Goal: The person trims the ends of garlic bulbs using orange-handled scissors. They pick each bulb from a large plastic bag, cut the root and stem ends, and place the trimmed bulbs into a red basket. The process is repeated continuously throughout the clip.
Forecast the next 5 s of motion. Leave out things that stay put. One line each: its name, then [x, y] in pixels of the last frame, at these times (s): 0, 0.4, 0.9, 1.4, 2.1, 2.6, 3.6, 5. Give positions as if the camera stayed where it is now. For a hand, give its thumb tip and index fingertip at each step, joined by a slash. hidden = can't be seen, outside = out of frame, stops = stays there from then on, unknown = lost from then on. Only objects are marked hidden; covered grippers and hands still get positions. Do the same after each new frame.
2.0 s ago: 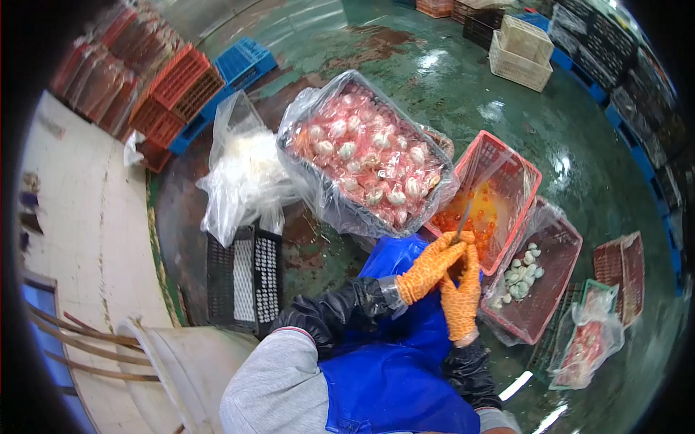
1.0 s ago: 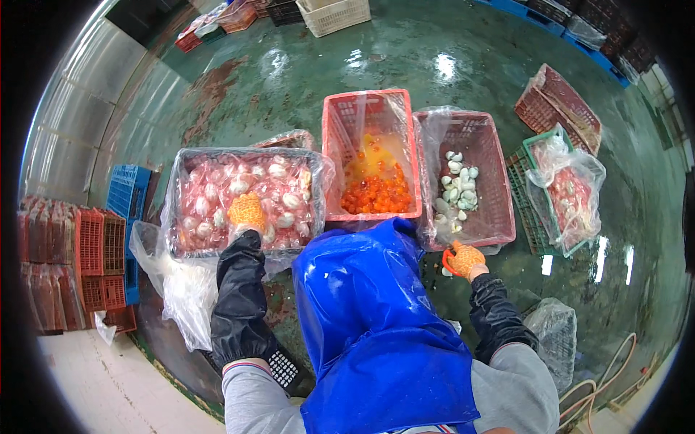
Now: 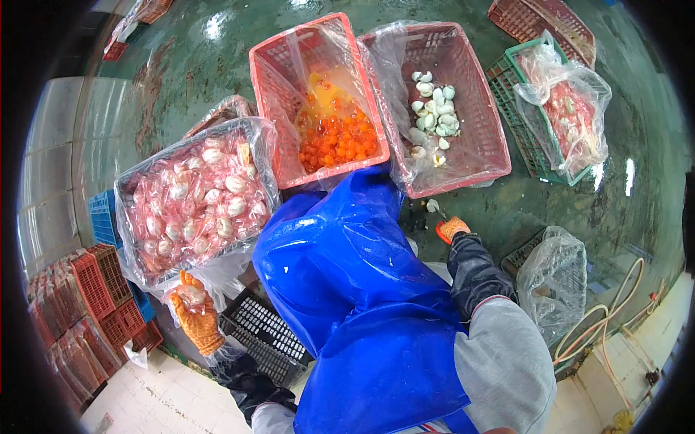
orange-handled scissors: [442, 220] [452, 240] [451, 183] [336, 173] [343, 209] [337, 200] [315, 186] [364, 180]
white shell piece: [432, 205] [432, 217] [439, 158] hidden hidden hidden hidden hidden
plastic-wrapped white bulb: [192, 295] [210, 281] [281, 204] [311, 189] [289, 172] [299, 158] [282, 151] hidden
left hand: [173, 299]/[181, 275] [191, 277]/[201, 250] [264, 196]/[270, 179] [310, 188]/[314, 170] [273, 178]/[286, 175] [282, 166]/[293, 160] [288, 154]/[294, 146] [197, 215]/[190, 214]
right hand: [441, 223]/[448, 228] [456, 248]/[458, 240] [450, 180]/[443, 176] [322, 188]/[323, 159] [324, 238]/[331, 198] [323, 219]/[332, 207] [320, 158]/[301, 194] [359, 184]/[352, 153]

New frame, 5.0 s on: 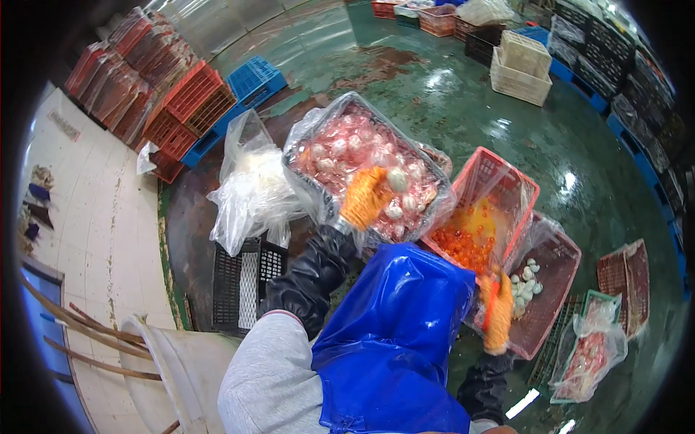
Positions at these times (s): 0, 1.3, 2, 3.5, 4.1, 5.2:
orange-handled scissors: [492, 282] [466, 273] [474, 266] [494, 309] [506, 299] [488, 258]
plastic-wrapped white bulb: [396, 179] [445, 218] [462, 227] hidden hidden hidden
plastic-wrapped white bulb: hidden hidden hidden hidden [380, 174] [458, 249]
left hand: [390, 187]/[387, 181] [434, 198]/[449, 215] [459, 221]/[456, 211] [357, 187]/[338, 169] [350, 174]/[356, 174] [462, 246]/[456, 261]
right hand: [489, 281]/[499, 265] [445, 278]/[461, 262] [466, 265]/[461, 268] [490, 309]/[497, 295] [504, 291]/[506, 279] [479, 253]/[490, 238]

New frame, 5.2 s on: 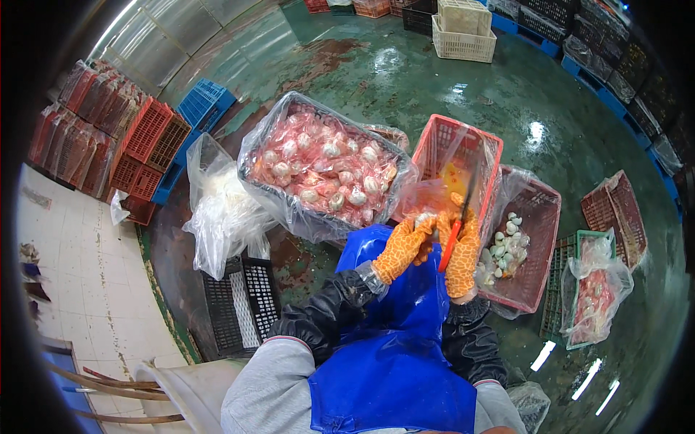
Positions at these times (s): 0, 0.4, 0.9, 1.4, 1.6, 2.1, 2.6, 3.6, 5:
orange-handled scissors: [458, 222] [438, 243] [442, 234] [443, 229] [439, 224] [477, 247] [478, 271] [431, 224] [436, 240]
plastic-wrapped white bulb: [426, 220] [413, 187] [436, 197] [425, 189] [424, 187] hidden hidden hidden hidden
left hand: [429, 216]/[428, 232] [396, 182]/[416, 201] [422, 194]/[429, 206] [419, 188]/[425, 195] [424, 185]/[423, 191] [405, 192]/[390, 180] [327, 187]/[319, 178] [389, 194]/[391, 198] [407, 193]/[409, 192]
right hand: [448, 219]/[456, 202] [421, 254]/[442, 229] [429, 241]/[435, 226] [457, 217]/[430, 232] [451, 208]/[428, 222] [487, 235]/[473, 229] [480, 268]/[480, 256] [425, 229]/[435, 208] [418, 248]/[432, 228]

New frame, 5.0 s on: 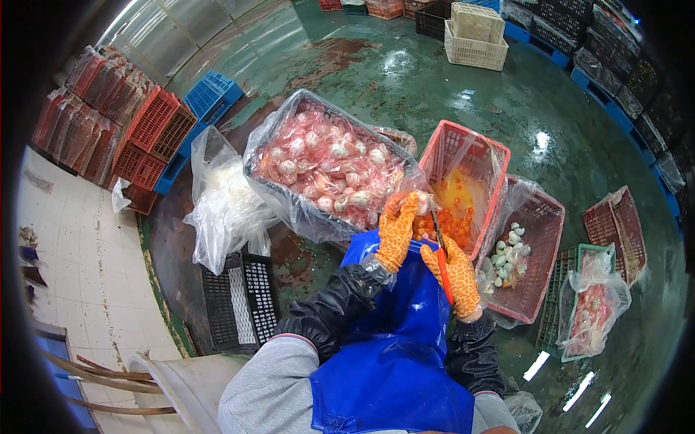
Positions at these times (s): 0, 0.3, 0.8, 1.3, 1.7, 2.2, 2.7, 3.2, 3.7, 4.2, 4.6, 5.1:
orange-handled scissors: [441, 247] [440, 246] [446, 242] [446, 235] [443, 236] [477, 271] [459, 243] [449, 221] [447, 223] [460, 222] [458, 224] [441, 244]
plastic-wrapped white bulb: hidden hidden hidden hidden hidden hidden [367, 189] [406, 204] [421, 229] [430, 229] [433, 235] [427, 203]
left hand: [414, 199]/[416, 198] [416, 200]/[420, 200] [422, 197]/[427, 197] [423, 193]/[428, 195] [429, 202]/[419, 195] [368, 210]/[361, 185] [357, 184]/[379, 176] [392, 193]/[422, 188] [415, 213]/[432, 215] [422, 212]/[438, 208] [425, 221]/[437, 235] [418, 200]/[423, 204]
right hand: [422, 255]/[437, 235] [423, 255]/[434, 236] [435, 247]/[436, 241] [468, 225]/[426, 237] [457, 228]/[432, 237] [483, 267]/[479, 256] [450, 245]/[460, 225] [436, 228]/[440, 213] [444, 230]/[459, 206] [446, 227]/[455, 212] [448, 229]/[451, 213] [424, 252]/[434, 233]

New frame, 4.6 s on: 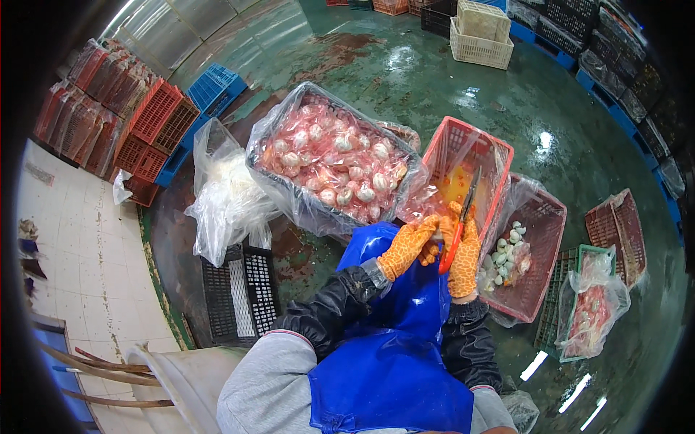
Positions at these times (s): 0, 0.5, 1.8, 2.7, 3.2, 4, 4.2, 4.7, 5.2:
orange-handled scissors: [462, 219] [444, 239] [450, 225] [458, 229] [489, 285] [450, 235] [454, 220] [462, 228] [474, 222]
plastic-wrapped white bulb: [437, 230] [431, 198] [430, 190] [442, 188] hidden hidden hidden hidden hidden
plastic-wrapped white bulb: hidden hidden hidden hidden hidden [410, 210] [429, 229] [436, 227] [439, 208]
left hand: [429, 216]/[440, 230] [422, 195]/[427, 198] [429, 188]/[435, 189] [451, 196]/[447, 194] [335, 182]/[339, 164] [402, 196]/[400, 195] [422, 211]/[419, 210] [434, 222]/[437, 223] [422, 194]/[440, 205]
right hand: [451, 224]/[455, 209] [427, 247]/[437, 228] [463, 217]/[436, 231] [465, 222]/[449, 237] [497, 276]/[490, 267] [438, 233]/[447, 216] [440, 230]/[444, 215] [445, 233]/[453, 219] [450, 228]/[456, 214]

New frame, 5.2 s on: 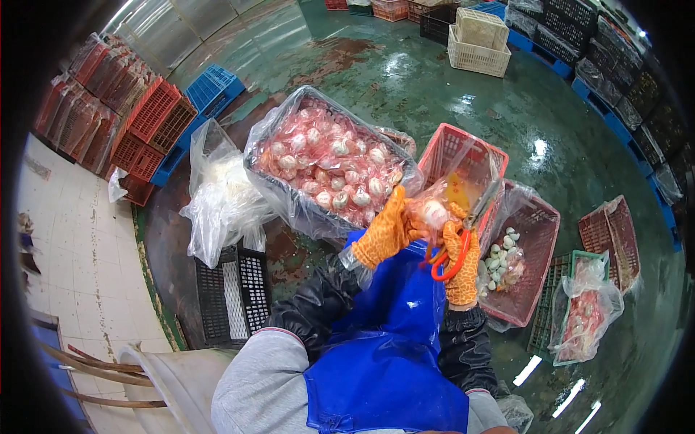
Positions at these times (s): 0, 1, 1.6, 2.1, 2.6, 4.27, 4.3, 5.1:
orange-handled scissors: [468, 227] [433, 244] [435, 243] [437, 242] [434, 231] [453, 243] [439, 235] [450, 234]
plastic-wrapped white bulb: [433, 213] [414, 196] [427, 205] [420, 202] [421, 193] hidden hidden hidden
plastic-wrapped white bulb: hidden hidden hidden hidden hidden [395, 193] [404, 198] [427, 230]
left hand: [417, 199]/[434, 210] [398, 184]/[416, 178] [419, 199]/[430, 195] [414, 198]/[419, 204] [423, 191]/[423, 191] [361, 184]/[371, 187] [366, 187]/[377, 191] [433, 227]/[434, 228]
right hand: [444, 233]/[450, 219] [416, 255]/[437, 231] [416, 250]/[429, 236] [429, 249]/[427, 248] [445, 223]/[423, 235] [438, 239]/[455, 213] [433, 240]/[448, 214] [432, 239]/[442, 218]

